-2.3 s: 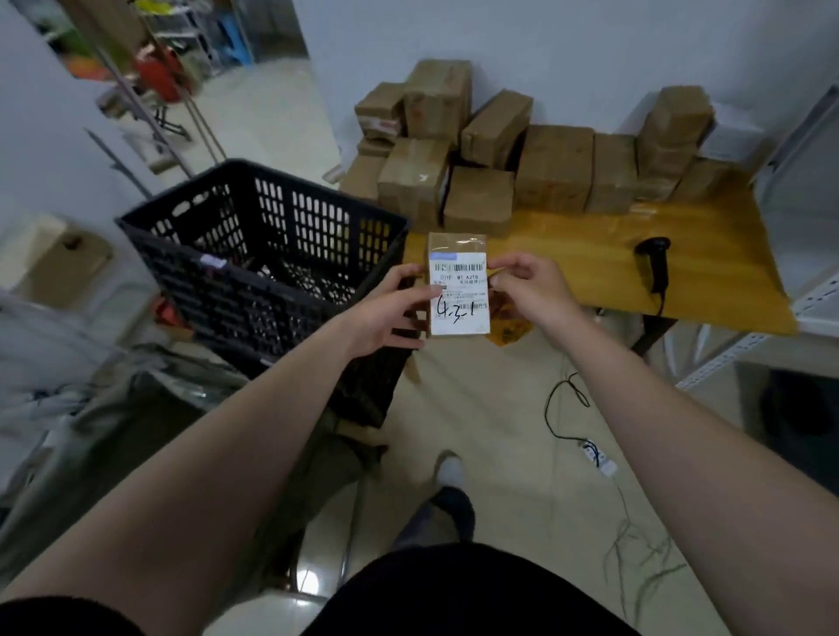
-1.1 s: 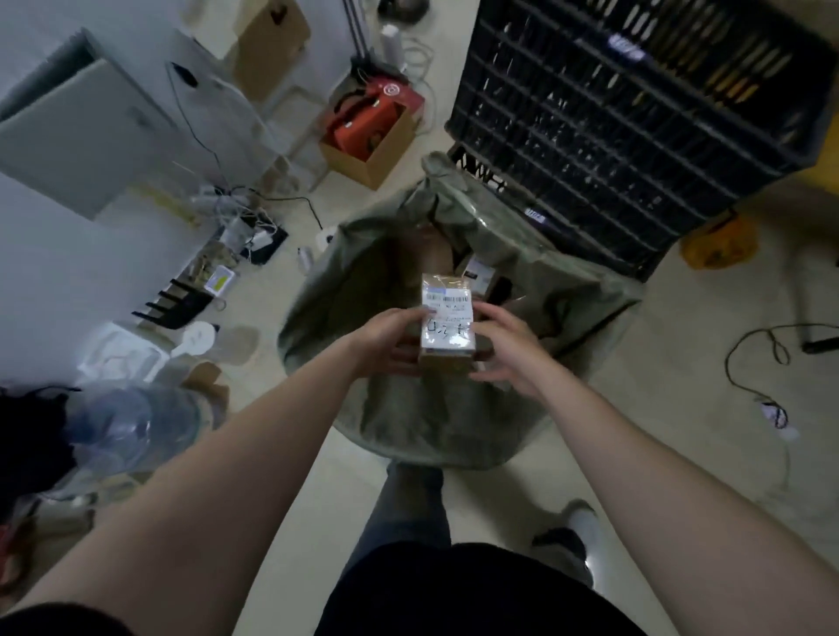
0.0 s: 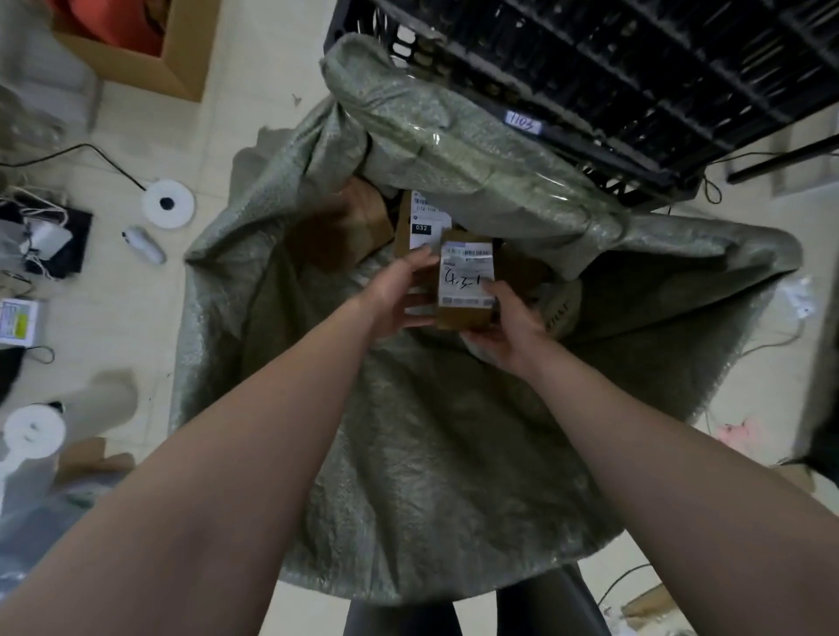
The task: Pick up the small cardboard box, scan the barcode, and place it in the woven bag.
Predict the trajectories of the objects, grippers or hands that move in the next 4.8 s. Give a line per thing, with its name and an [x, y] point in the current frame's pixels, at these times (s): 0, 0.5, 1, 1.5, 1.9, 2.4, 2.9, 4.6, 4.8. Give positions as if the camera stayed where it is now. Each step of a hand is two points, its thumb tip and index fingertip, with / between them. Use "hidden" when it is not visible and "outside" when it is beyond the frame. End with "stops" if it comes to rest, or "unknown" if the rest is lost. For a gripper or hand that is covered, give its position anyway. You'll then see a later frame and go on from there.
small cardboard box with handwritten label: [465, 281] [475, 275] [484, 285] [470, 287] [468, 289] [483, 288] [421, 274] [282, 278] [288, 280]
cardboard box with 033 label: [422, 223] [422, 223] [421, 231] [421, 232] [414, 233] [421, 240] [419, 231] stops
left hand: [435, 252]/[448, 268] [439, 262]/[444, 274] [422, 248]/[429, 257] [401, 255]/[407, 252] [413, 264]/[417, 265] [444, 268]/[451, 282] [363, 258]/[385, 273] [298, 277]/[302, 282] [350, 312]/[336, 304]
right hand: [478, 282]/[483, 292] [496, 275]/[483, 283] [509, 293]/[491, 291] [480, 281]/[485, 280] [484, 278]/[473, 285] [512, 282]/[495, 290] [449, 277]/[446, 280] [350, 288]/[341, 286] [397, 311]/[391, 303]

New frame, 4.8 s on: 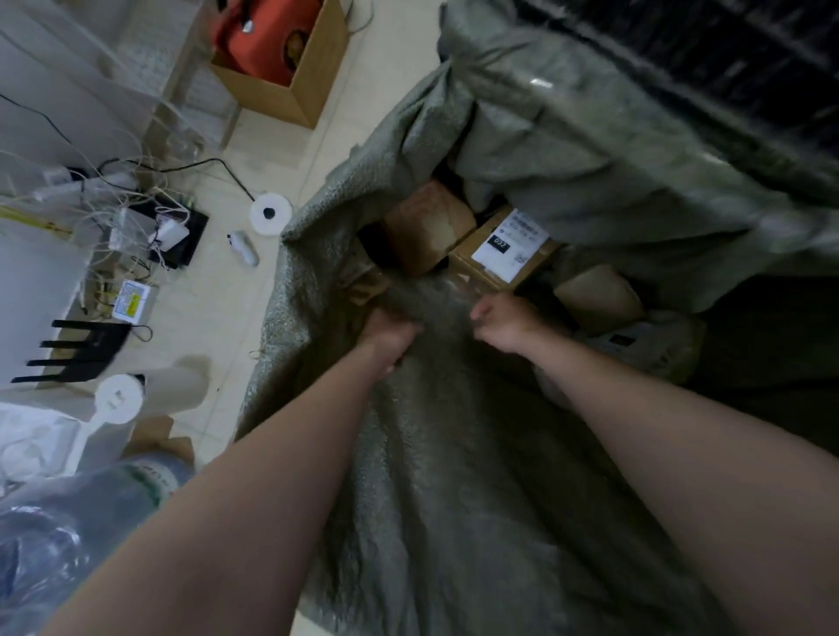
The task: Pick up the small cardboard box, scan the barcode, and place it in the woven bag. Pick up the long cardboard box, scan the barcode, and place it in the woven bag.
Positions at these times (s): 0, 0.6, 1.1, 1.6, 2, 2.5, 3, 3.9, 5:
left hand: [419, 321]/[405, 313] outside unknown
right hand: [471, 328]/[466, 317] outside unknown

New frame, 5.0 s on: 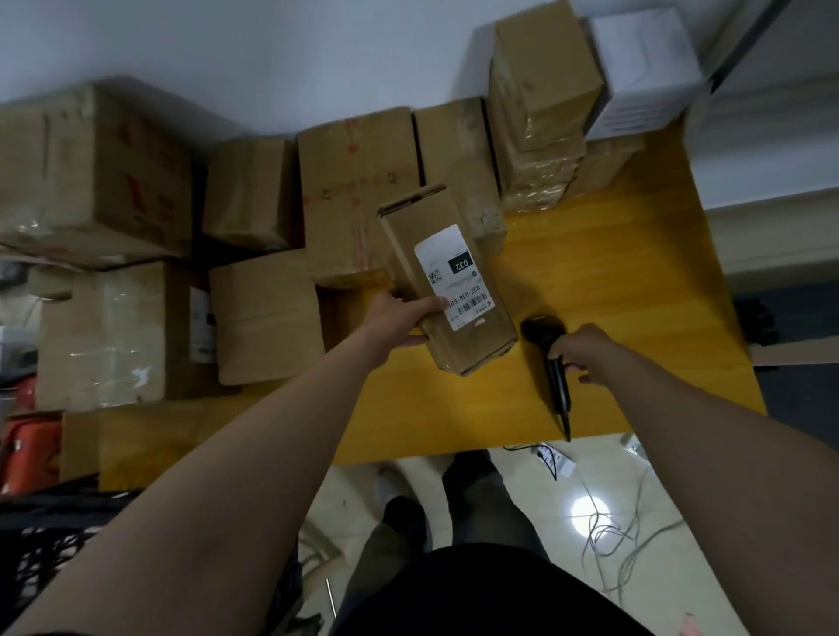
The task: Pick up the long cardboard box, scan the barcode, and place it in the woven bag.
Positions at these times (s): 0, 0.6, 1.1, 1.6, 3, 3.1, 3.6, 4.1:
long cardboard box with 032 label: [447, 279] [376, 279] [192, 229] [138, 218] [432, 318] [422, 331] [292, 561] outside
black handheld barcode scanner: [551, 357] [505, 329] [301, 376] [201, 408] [552, 355] [554, 364] [548, 395] [548, 395]
left hand: [446, 303]/[424, 293] [373, 312]/[360, 303] [183, 308]/[168, 278] [111, 303]/[100, 265] [425, 350]/[397, 317] [411, 368]/[382, 336] outside/[241, 605] outside
right hand: [548, 360]/[564, 350] [488, 338]/[490, 331] [256, 371]/[287, 357] [178, 384]/[215, 401] [549, 347]/[569, 338] [548, 355]/[560, 344] outside/[317, 629] outside

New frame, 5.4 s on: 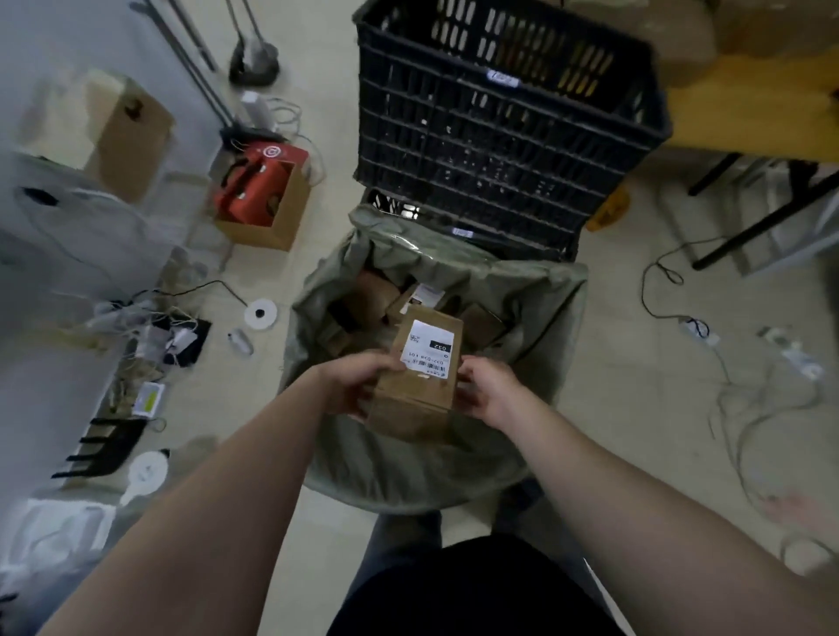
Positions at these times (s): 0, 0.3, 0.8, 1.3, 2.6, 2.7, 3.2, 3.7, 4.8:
long cardboard box with 032 label: [418, 372] [436, 362] [432, 332] [469, 346] [475, 338] [477, 337] [477, 337] [477, 355] [516, 368]
left hand: [410, 368]/[409, 371] [425, 350]/[421, 359] [425, 321]/[422, 329] [456, 331]/[457, 339] [466, 272]/[470, 249] stops
right hand: [461, 379]/[451, 366] [448, 362]/[444, 372] [440, 336]/[440, 349] [467, 349]/[485, 364] [479, 327]/[497, 356] [483, 327]/[497, 353] [506, 318]/[523, 342] [465, 376]/[500, 352] [498, 371]/[501, 345]

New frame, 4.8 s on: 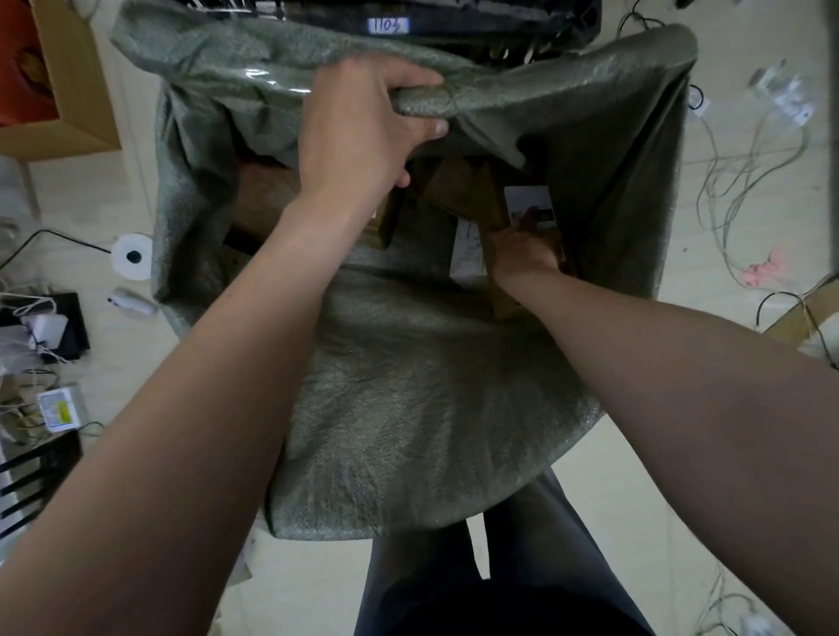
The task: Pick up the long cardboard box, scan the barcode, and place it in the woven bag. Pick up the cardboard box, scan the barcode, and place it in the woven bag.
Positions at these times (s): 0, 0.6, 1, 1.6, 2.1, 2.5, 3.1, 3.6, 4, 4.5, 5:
long cardboard box with 032 label: [524, 243] [525, 246] [542, 265] [542, 265] hidden hidden hidden hidden hidden hidden hidden
left hand: [448, 115]/[432, 70] [448, 116]/[436, 68] [458, 109]/[445, 24] outside unknown
right hand: [503, 257]/[496, 215] [478, 264]/[491, 224] [542, 222]/[534, 221] unknown

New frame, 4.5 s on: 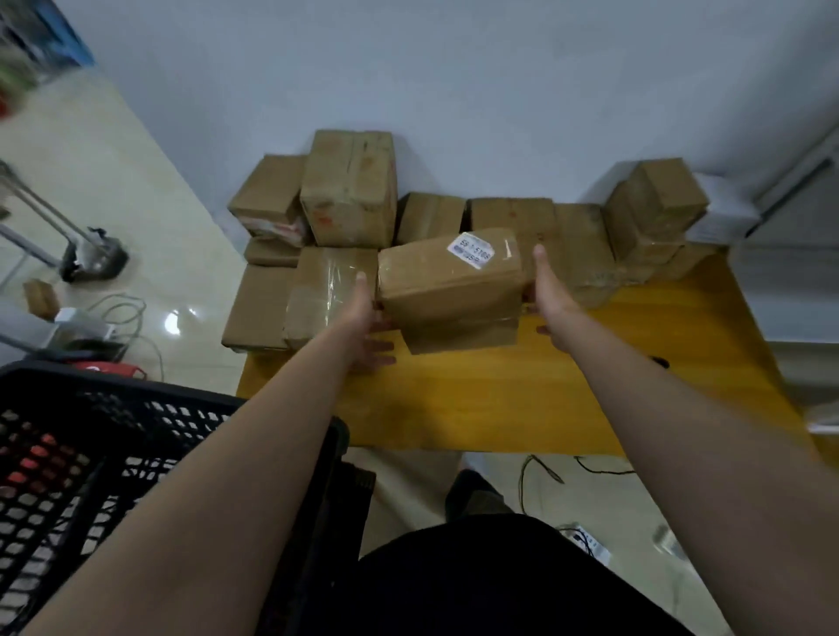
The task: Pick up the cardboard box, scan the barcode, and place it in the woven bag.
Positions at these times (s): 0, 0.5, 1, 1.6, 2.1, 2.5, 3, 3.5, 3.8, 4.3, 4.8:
wide flat cardboard box with handwritten label: [451, 290] [467, 254] [540, 301] [544, 334] [515, 298] [469, 255] [455, 254] [458, 245] [469, 250] [535, 326] [536, 348]
black handheld barcode scanner: [659, 363] [659, 363] [659, 363] [651, 388] [637, 295] [598, 235] [581, 240] [586, 228] [603, 229] [665, 355] [639, 371]
left hand: [364, 274]/[389, 310] [416, 264]/[406, 269] [545, 313]/[496, 296] [557, 337]/[517, 325] [530, 304]/[485, 284] [484, 270]/[429, 260] [460, 277]/[410, 264] [466, 264]/[416, 255] [475, 266]/[424, 257] [537, 327]/[498, 306] [543, 344]/[508, 330]
right hand: [538, 242]/[525, 274] [522, 277]/[519, 280] [641, 325]/[632, 318] [647, 384]/[655, 386] [616, 291]/[618, 293] [569, 234]/[573, 247] [547, 239]/[549, 251] [553, 228]/[557, 237] [577, 226]/[576, 230] [646, 347]/[652, 353] [632, 365]/[642, 368]

